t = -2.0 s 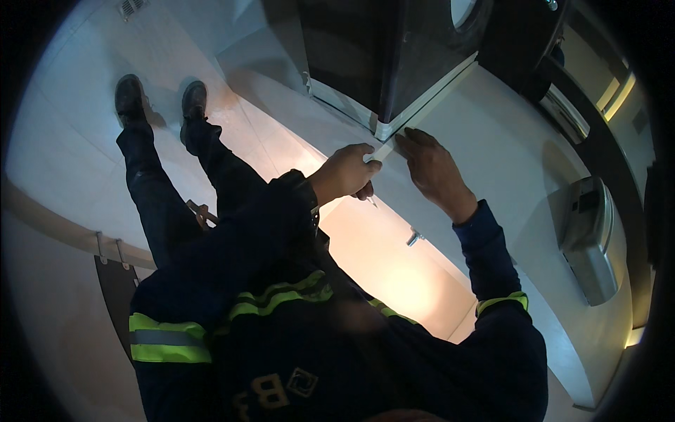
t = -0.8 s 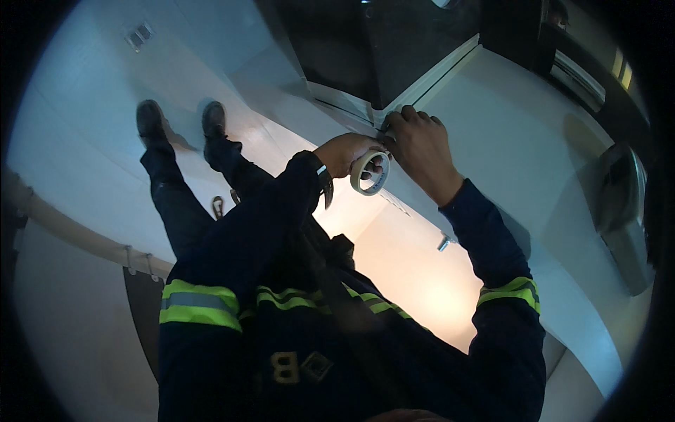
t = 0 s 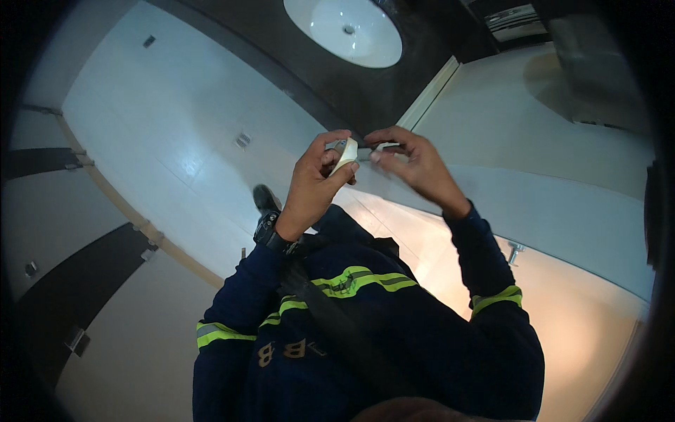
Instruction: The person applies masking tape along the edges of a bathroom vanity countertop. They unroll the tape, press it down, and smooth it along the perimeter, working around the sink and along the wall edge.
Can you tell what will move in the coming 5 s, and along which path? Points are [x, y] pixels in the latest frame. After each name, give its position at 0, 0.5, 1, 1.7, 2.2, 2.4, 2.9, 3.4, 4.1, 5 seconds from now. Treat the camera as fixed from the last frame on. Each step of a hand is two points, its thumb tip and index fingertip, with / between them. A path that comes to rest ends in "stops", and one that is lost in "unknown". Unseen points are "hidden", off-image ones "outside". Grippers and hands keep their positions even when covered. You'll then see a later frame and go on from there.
roll of cream masking tape: [342, 157] [323, 111] [339, 222] [368, 200] [368, 200] [367, 199] [369, 201] [366, 201] [368, 201] [389, 198]
left hand: [355, 167]/[349, 134] [330, 128]/[314, 87] [340, 218]/[347, 205] [370, 201]/[372, 194] [373, 199]/[375, 191] [373, 197]/[375, 190] [374, 199]/[378, 192] [371, 198]/[375, 191] [370, 196]/[376, 191] [388, 196]/[395, 188]
right hand: [373, 156]/[370, 140] [340, 65]/[346, 68] [470, 47]/[472, 44] [466, 64]/[463, 56] [468, 66]/[468, 64] [466, 65]/[468, 64] [466, 65]/[469, 63] [468, 61]/[472, 60] [474, 72]/[470, 71] [401, 165]/[414, 153]

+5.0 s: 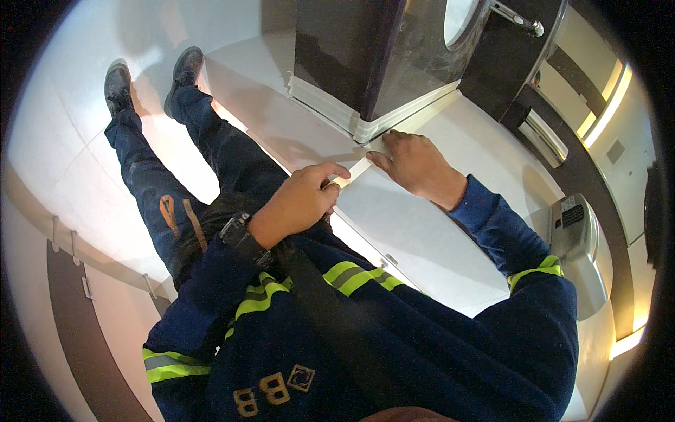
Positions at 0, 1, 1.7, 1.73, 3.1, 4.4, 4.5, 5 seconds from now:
roll of cream masking tape: [332, 188] [325, 186] [340, 150] [343, 156] [208, 185] [301, 163] stops
left hand: [335, 188]/[345, 179] [342, 172]/[340, 167] [353, 154]/[353, 153] [354, 164]/[354, 160] [221, 189]/[233, 126] [350, 120]/[385, 127] [350, 121]/[381, 130] [342, 196]/[359, 171]
right hand: [371, 154]/[391, 148] [355, 121]/[373, 108] [357, 115]/[369, 102] [357, 113]/[368, 101] [204, 210]/[225, 155] [304, 175]/[317, 167] [306, 173]/[319, 166] [301, 165]/[313, 165]

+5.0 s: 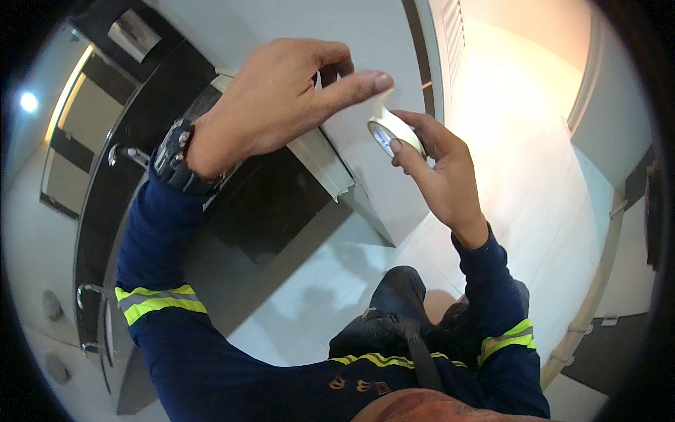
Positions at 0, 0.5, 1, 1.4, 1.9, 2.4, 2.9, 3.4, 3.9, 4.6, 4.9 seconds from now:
roll of cream masking tape: [395, 138] [368, 140] [366, 126] [371, 180] [368, 174] [369, 177] [366, 178] [362, 178] stops
left hand: [371, 80]/[335, 80] [351, 51]/[319, 62] [345, 68]/[314, 71] [302, 71]/[288, 67] [294, 81]/[291, 73] [296, 83]/[291, 75] [297, 83]/[288, 82] [292, 83]/[287, 77] [300, 78]/[289, 70] [293, 76]/[283, 68] [277, 55]/[285, 28]
right hand: [394, 146]/[388, 123] [372, 150]/[365, 117] [383, 142]/[372, 104] [377, 184]/[361, 160] [367, 173]/[351, 153] [363, 171]/[348, 154] [358, 171]/[344, 153] stops

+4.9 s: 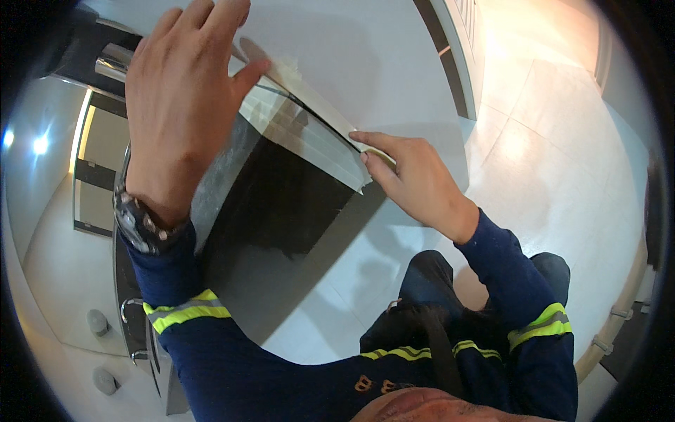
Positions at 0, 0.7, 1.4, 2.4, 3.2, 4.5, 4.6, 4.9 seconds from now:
roll of cream masking tape: [380, 159] [408, 175] [397, 182] [396, 175] [391, 179] [414, 183] stops
left hand: [245, 47]/[242, 17] [243, 90]/[289, 68] [268, 89]/[293, 63] [347, 196]/[369, 152] [352, 192]/[376, 153] [291, 111]/[248, 132] [292, 113]/[248, 133] [291, 119]/[253, 129]
right hand: [372, 155]/[359, 140] [420, 179]/[398, 163] [398, 170]/[384, 154] [389, 171]/[376, 158] [380, 159]/[380, 162] [400, 171]/[402, 169] stops

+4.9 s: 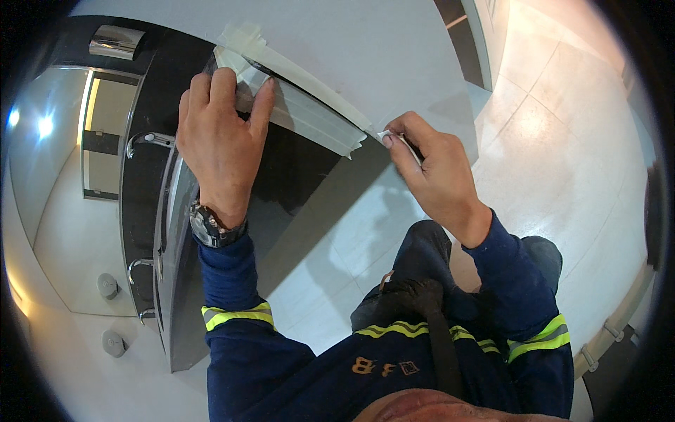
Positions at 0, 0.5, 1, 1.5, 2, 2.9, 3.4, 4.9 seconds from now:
roll of cream masking tape: [405, 151] [397, 167] [404, 166] [400, 157] [386, 135] [403, 134] [399, 126] [396, 123]
left hand: [274, 84]/[234, 96] [270, 77]/[231, 92] [274, 83]/[244, 84] [340, 155]/[311, 103] [364, 120]/[352, 111] [252, 14]/[237, 13] [250, 17]/[236, 17] [292, 85]/[273, 10]
right hand: [391, 139]/[394, 136] [381, 154]/[388, 149] [388, 151]/[393, 147] [395, 160]/[386, 141] [374, 141]/[370, 76] [400, 134]/[386, 116] [394, 121]/[381, 107] [388, 116]/[378, 103]

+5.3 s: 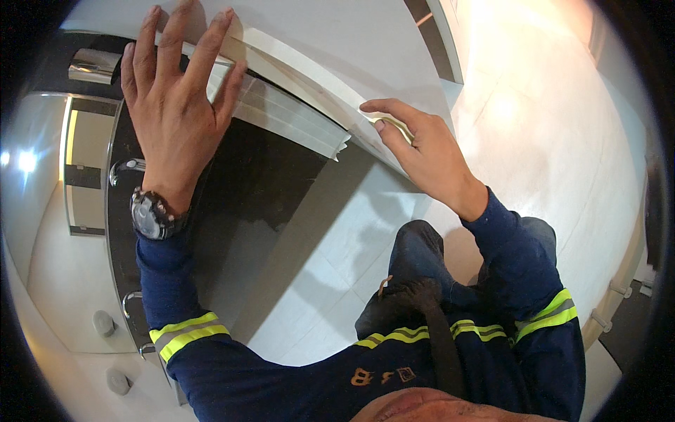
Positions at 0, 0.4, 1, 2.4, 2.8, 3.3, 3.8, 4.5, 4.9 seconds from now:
roll of cream masking tape: [391, 129] [388, 131] [384, 132] [389, 131] [389, 130] [388, 132] [382, 135] [382, 125] [374, 131]
left hand: [240, 60]/[240, 9] [221, 19]/[218, 2] [206, 22]/outside [229, 32]/[229, 22] [235, 30]/[232, 21] [201, 18]/outside [218, 33]/[220, 20] outside [214, 11]/[209, 5]
right hand: [383, 124]/[369, 109] [382, 128]/[370, 114] [378, 129]/[366, 112] [379, 132]/[369, 113] [379, 131]/[368, 111] [376, 131]/[365, 112] [372, 135]/[361, 112] [372, 127]/[361, 102] [366, 133]/[356, 110]

